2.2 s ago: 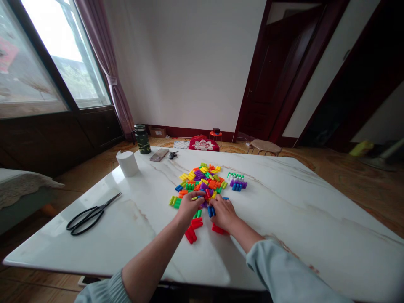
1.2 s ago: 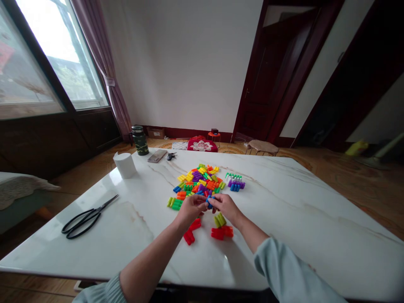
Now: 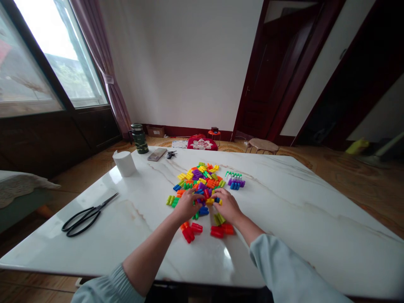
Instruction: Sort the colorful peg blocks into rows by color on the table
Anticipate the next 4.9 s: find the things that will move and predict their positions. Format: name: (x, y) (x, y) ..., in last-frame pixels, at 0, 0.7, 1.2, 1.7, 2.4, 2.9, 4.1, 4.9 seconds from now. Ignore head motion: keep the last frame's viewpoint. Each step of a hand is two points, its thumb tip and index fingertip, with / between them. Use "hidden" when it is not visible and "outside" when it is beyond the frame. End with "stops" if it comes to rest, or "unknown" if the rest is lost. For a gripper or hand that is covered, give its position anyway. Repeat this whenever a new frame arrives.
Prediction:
blue peg block: (217, 200) (208, 191) (213, 189) (245, 194) (242, 187) stops
left hand: (200, 206)/(206, 198) (206, 190)/(203, 190) (211, 194)/(208, 193) (211, 197)/(207, 198) (210, 203)/(209, 203) (209, 227)/(212, 214) (190, 231)/(195, 226) (205, 198)/(199, 198)
right hand: (216, 203)/(211, 199) (207, 194)/(206, 191) (210, 193)/(210, 190) (247, 196)/(246, 193) (243, 189)/(245, 186) (249, 193)/(250, 187) (208, 201)/(202, 197) (201, 195)/(202, 191)

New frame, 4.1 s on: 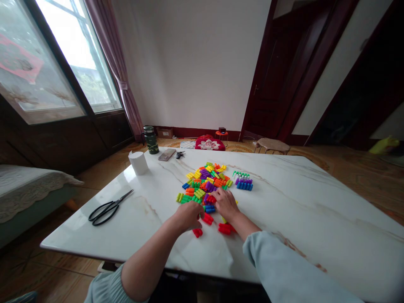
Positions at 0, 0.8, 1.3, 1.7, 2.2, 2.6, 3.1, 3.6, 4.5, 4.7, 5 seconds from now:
red peg block: (211, 199) (211, 190) (213, 189) (246, 190) (243, 190) stops
red peg block: (198, 232) (198, 232) (198, 232) (198, 232) (198, 232) (198, 232) (198, 232) (198, 229) (198, 199) (199, 199) (209, 189)
left hand: (198, 227)/(203, 222) (212, 196)/(207, 196) (214, 194)/(208, 194) (209, 193)/(208, 193) (209, 194)/(210, 194) (209, 194)/(210, 195) (200, 211)/(205, 208) (196, 225)/(201, 226) (205, 186)/(203, 190) (206, 185)/(205, 191) (210, 186)/(206, 197)
right hand: (216, 199)/(210, 196) (209, 193)/(210, 189) (211, 192)/(212, 187) (247, 192)/(247, 189) (246, 192)/(246, 190) (245, 191)/(246, 188) (249, 194)/(251, 190) (227, 185)/(226, 185) (223, 226)/(219, 223) (224, 223)/(219, 222) (213, 196)/(212, 196)

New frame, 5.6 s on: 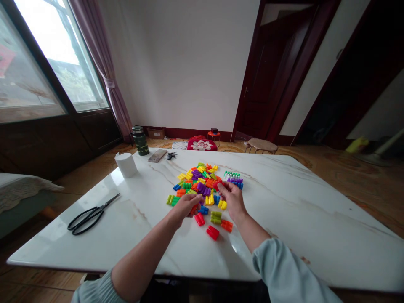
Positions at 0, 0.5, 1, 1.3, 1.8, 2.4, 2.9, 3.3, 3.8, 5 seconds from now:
red peg block: (226, 185) (247, 192) (240, 189) stops
red peg block: (199, 220) (199, 220) (199, 220) (199, 220) (200, 216) (182, 198) (190, 194) (194, 194) (197, 191) (200, 193)
red peg block: (213, 233) (213, 233) (213, 233) (213, 233) (213, 233) (199, 224) (199, 219) (227, 185) (237, 193) (233, 190)
left hand: (206, 194)/(204, 202) (195, 197)/(195, 190) (195, 189)/(196, 183) (208, 211)/(210, 205) (212, 239)/(214, 233) (188, 182)/(190, 190) (190, 188)/(189, 189) (197, 193)/(195, 189) (200, 194)/(197, 189) (203, 197)/(199, 191)
right hand: (218, 183)/(219, 185) (249, 193)/(248, 191) (245, 191)/(244, 187) (240, 188)/(240, 184) (217, 194)/(213, 193) (202, 231)/(195, 221) (197, 222)/(202, 223) (228, 186)/(226, 186) (238, 193)/(236, 191) (209, 189)/(208, 190)

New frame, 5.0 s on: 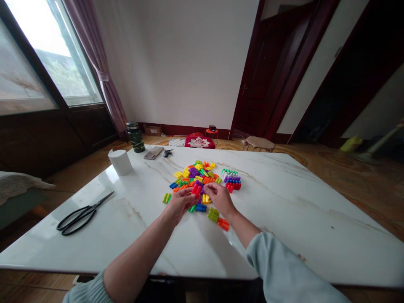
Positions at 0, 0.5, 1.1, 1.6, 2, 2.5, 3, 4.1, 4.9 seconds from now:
red peg block: (197, 191) (223, 181) (238, 189) stops
left hand: (200, 195)/(196, 190) (201, 193)/(197, 191) (200, 193)/(196, 192) (200, 193)/(196, 192) (201, 195)/(199, 194) (197, 218)/(200, 212) (200, 212)/(202, 201) (201, 192)/(197, 197) (189, 184)/(188, 184)
right hand: (206, 187)/(205, 188) (224, 182)/(223, 181) (239, 190)/(238, 187) (239, 190)/(238, 186) (240, 186)/(239, 183) (218, 202)/(221, 194) (214, 199)/(212, 193) (198, 201)/(205, 206) (213, 214)/(216, 206)

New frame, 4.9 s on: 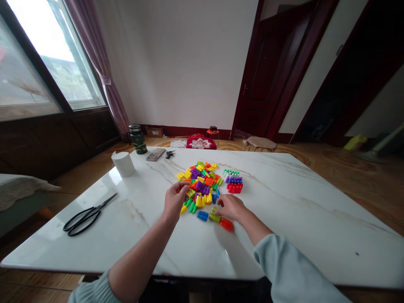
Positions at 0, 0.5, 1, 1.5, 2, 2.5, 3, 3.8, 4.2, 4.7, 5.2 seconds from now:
lime green peg block: (215, 216) (202, 216) stops
lime green peg block: hidden hidden hidden hidden hidden hidden (203, 190) (217, 186) (237, 194) (234, 193) (233, 194)
lime green peg block: (169, 199) (169, 199) (169, 199) (169, 199) (169, 199) (169, 199) (169, 199) (169, 199) (169, 199) (169, 199) (180, 200)
lime green peg block: hidden hidden hidden (213, 180) (208, 208) (217, 210) stops
left hand: (191, 185)/(190, 185) (191, 185)/(190, 184) (187, 183)/(187, 182) (196, 189)/(194, 181) (187, 204)/(197, 203) (188, 203)/(195, 193) (198, 193)/(202, 188) (205, 199)/(203, 197) (201, 200)/(203, 198) (203, 221)/(206, 206) (173, 206)/(179, 192)
right hand: (215, 214)/(218, 207) (208, 200)/(208, 196) (210, 180)/(210, 178) (205, 184)/(211, 181) (211, 208)/(212, 205) (211, 204)/(211, 204) (207, 187)/(205, 195) (219, 190)/(219, 187) (241, 196)/(240, 192) (239, 194)/(238, 191) (237, 187)/(235, 185)

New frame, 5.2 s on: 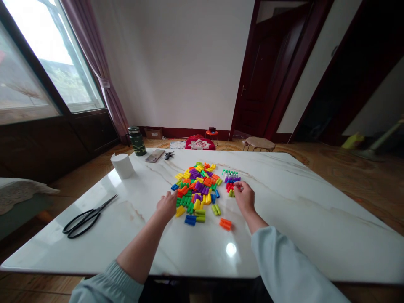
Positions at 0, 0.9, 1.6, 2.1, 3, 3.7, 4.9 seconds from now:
lime green peg block: (180, 201) (205, 204) (247, 191) (241, 193) (240, 193) (245, 192) hidden
left hand: (172, 207)/(178, 193) (206, 195)/(205, 201) (197, 212)/(200, 205) (197, 218)/(201, 206) (198, 219)/(202, 208) (202, 214)/(205, 206) (197, 213)/(202, 211)
right hand: (236, 187)/(234, 184) (198, 207)/(200, 201) (249, 192)/(248, 190) (242, 194)/(241, 190) (240, 196)/(244, 190) (242, 194)/(245, 190) (228, 200)/(225, 199)

